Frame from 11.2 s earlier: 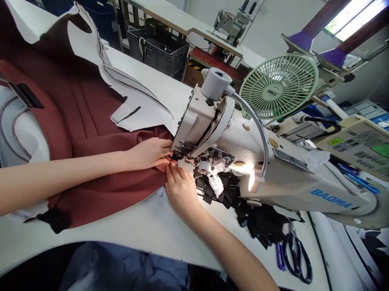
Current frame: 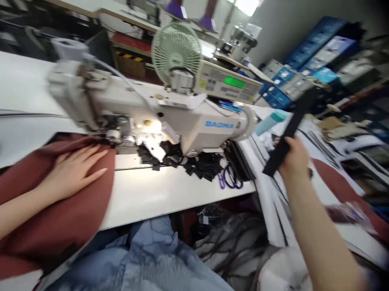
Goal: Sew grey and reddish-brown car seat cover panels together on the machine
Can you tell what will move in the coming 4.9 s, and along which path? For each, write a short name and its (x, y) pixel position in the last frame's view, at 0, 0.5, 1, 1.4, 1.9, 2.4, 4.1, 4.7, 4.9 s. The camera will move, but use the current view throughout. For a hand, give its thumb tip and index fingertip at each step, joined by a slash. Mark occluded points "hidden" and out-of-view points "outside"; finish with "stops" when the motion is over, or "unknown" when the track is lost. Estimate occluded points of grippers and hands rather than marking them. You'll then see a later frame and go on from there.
reddish-brown and grey seat cover: (43, 206) outside outside outside outside outside outside outside outside
long black plastic strip: (290, 133) (116, 169) (76, 211) (93, 199) (96, 199) (100, 198) (107, 151) stops
left hand: (106, 167)/(106, 148) (102, 165)/(110, 148) (94, 159)/(111, 151) (100, 160)/(112, 148) (101, 159)/(112, 149) (104, 160)/(112, 149) (65, 169)/(41, 157) (30, 201)/(60, 201) (76, 201)/(78, 203)
right hand: (282, 133)/(269, 135) (130, 186)/(125, 168) (96, 188)/(95, 189) (106, 187)/(104, 186) (106, 183)/(105, 184) (107, 183)/(108, 185) (111, 177)/(111, 180) stops

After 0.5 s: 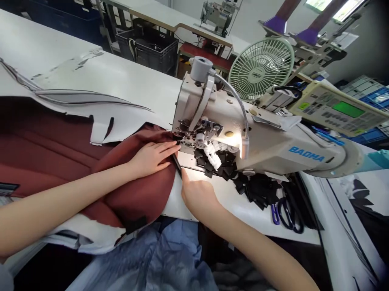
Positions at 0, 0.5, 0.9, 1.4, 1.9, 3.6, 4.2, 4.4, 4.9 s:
reddish-brown and grey seat cover: (79, 166) (85, 158) (90, 157) (93, 157) (94, 156) (101, 112) (86, 126) (88, 127) (94, 135)
long black plastic strip: (179, 168) (152, 196) (160, 189) (162, 190) (165, 191) (175, 149) stops
left hand: (168, 161)/(177, 147) (164, 154)/(176, 151) (169, 156)/(177, 148) (169, 155)/(176, 148) (171, 157)/(176, 148) (149, 157)/(136, 143) (128, 176)/(142, 183) (151, 186)/(150, 189) (158, 192)/(161, 191)
right hand: (189, 189)/(185, 170) (167, 182)/(164, 182) (170, 182)/(168, 181) (171, 179)/(168, 179) (172, 179)/(171, 180) (174, 174)/(173, 176) (177, 174)/(173, 176) (175, 173)/(171, 175) (173, 179)/(173, 181)

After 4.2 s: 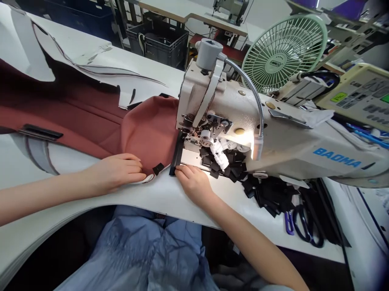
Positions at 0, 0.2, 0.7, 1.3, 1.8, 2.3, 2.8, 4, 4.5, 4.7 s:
reddish-brown and grey seat cover: (88, 121) (90, 122) (96, 130) (97, 130) (98, 131) (99, 132) (99, 131) (112, 114) (116, 104) (118, 97)
left hand: (130, 173)/(144, 180) (153, 185)/(152, 187) (160, 191)/(163, 190) (158, 189)/(164, 189) (158, 185)/(162, 187) (155, 193)/(160, 194) (157, 193)/(165, 188) (171, 166)/(179, 161) (176, 150)/(182, 149) (177, 143)/(179, 144)
right hand: (181, 173)/(177, 174) (179, 172)/(175, 173) (176, 179)/(176, 181) (173, 178)/(171, 183) (175, 177)/(172, 179) (170, 179)/(171, 186) (171, 191)/(170, 189) (182, 173)/(176, 170) (186, 160)/(181, 158) (188, 155)/(182, 149)

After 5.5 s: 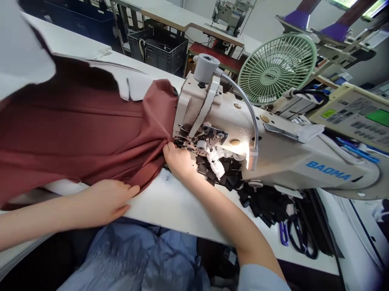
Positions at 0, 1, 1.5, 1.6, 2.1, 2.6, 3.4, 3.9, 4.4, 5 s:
reddish-brown and grey seat cover: (85, 133) (125, 138) (124, 135) (117, 137) (95, 134) (93, 133) (97, 134) (103, 127) (110, 126) (104, 125)
small black fabric tab: hidden hidden hidden hidden hidden hidden (201, 171) (201, 171) (195, 168) (187, 165)
left hand: (128, 191)/(128, 193) (168, 164)/(179, 162) (168, 164)/(177, 160) (168, 164)/(177, 158) (174, 163)/(174, 158) (170, 158)/(174, 155) (172, 154)/(177, 153) (173, 149)/(173, 150) (167, 160)/(171, 159) (170, 161)/(169, 159)
right hand: (169, 150)/(167, 150) (168, 195)/(164, 191) (264, 204)/(269, 206) (265, 204)/(268, 204) (268, 204)/(260, 191) (178, 156)/(179, 153) (167, 179)/(164, 176) (168, 175)/(164, 170) (179, 170)/(172, 163) (185, 166)/(187, 165)

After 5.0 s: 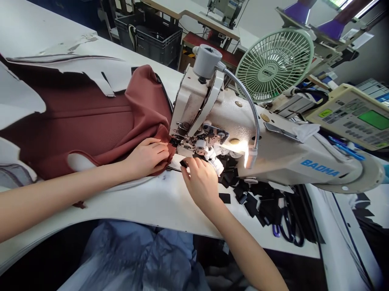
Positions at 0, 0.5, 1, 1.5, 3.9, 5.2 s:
reddish-brown and grey seat cover: (91, 123) (90, 123) (93, 120) (96, 116) outside (42, 185)
small black fabric tab: (173, 142) hidden hidden hidden hidden (140, 148)
small black fabric tab: (184, 163) (170, 155) (171, 149) (174, 142) (128, 153) (138, 163)
purple thread snips: (276, 230) (276, 230) (276, 230) (276, 230) (276, 230) (295, 233)
left hand: (167, 159)/(166, 158) (167, 155)/(168, 155) (166, 151)/(172, 153) (170, 140)/(172, 141) (41, 127)/(67, 122) (141, 136)/(132, 140)
right hand: (182, 164)/(184, 163) (163, 170)/(163, 170) (164, 177)/(161, 178) (167, 168)/(164, 165) unknown

